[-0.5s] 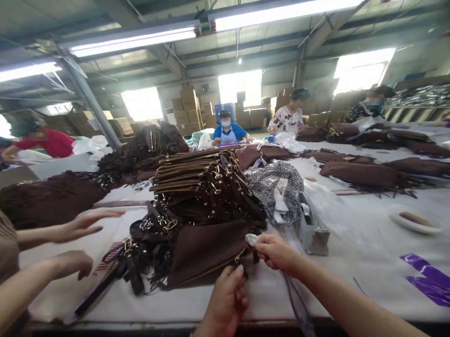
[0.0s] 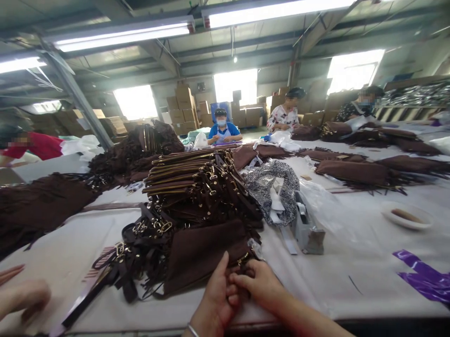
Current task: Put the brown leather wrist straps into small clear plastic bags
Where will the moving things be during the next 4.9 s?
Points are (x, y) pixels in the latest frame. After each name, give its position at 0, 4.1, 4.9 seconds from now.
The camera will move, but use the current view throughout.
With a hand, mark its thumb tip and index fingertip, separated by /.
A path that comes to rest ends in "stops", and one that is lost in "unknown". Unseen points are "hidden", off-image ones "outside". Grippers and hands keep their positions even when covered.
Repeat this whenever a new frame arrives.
small clear plastic bag: hidden (287, 276) (264, 299)
right hand: (236, 279)/(238, 279) (302, 275)/(299, 282) (275, 307)/(263, 292)

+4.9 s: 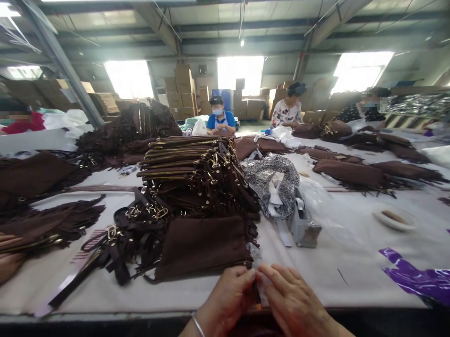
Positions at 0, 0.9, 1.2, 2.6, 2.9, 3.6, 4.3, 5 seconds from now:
small clear plastic bag: (261, 288) (276, 302) (273, 304) (267, 326) (262, 300) (256, 294) (250, 301) (246, 299)
left hand: (258, 272)/(258, 279) (252, 253)/(251, 261) (250, 256)/(249, 266) (256, 281)/(253, 280) (252, 278)/(255, 284) (255, 284)/(255, 290) (249, 301)/(256, 301) (246, 286)/(252, 299)
right hand: (271, 296)/(260, 281) (269, 285)/(276, 302) (267, 287)/(273, 303) (265, 301)/(270, 319) (262, 278)/(269, 294) (263, 276)/(264, 286) (260, 292)/(253, 292) (255, 284)/(250, 288)

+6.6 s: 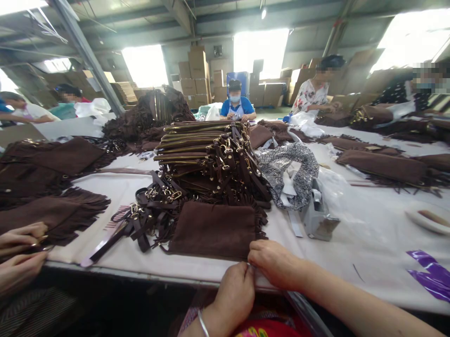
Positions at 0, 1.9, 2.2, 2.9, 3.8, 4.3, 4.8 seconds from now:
right hand: (259, 266)/(256, 270) (335, 221)/(330, 227) (332, 233)/(334, 240) (251, 264)/(263, 280) (259, 272)/(260, 282) (257, 271)/(253, 279) (254, 263)/(255, 277)

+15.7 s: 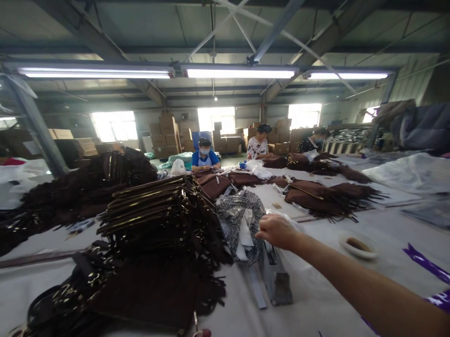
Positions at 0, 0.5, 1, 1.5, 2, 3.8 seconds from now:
brown fringed pouch with wrist strap: hidden hidden (148, 303) (152, 312) (154, 306) hidden
long clear plastic bag: hidden (246, 229) (238, 316) outside outside hidden
right hand: (260, 234)/(267, 235) (239, 245)/(242, 240) outside (214, 323)/outside outside (229, 240)/(236, 239)

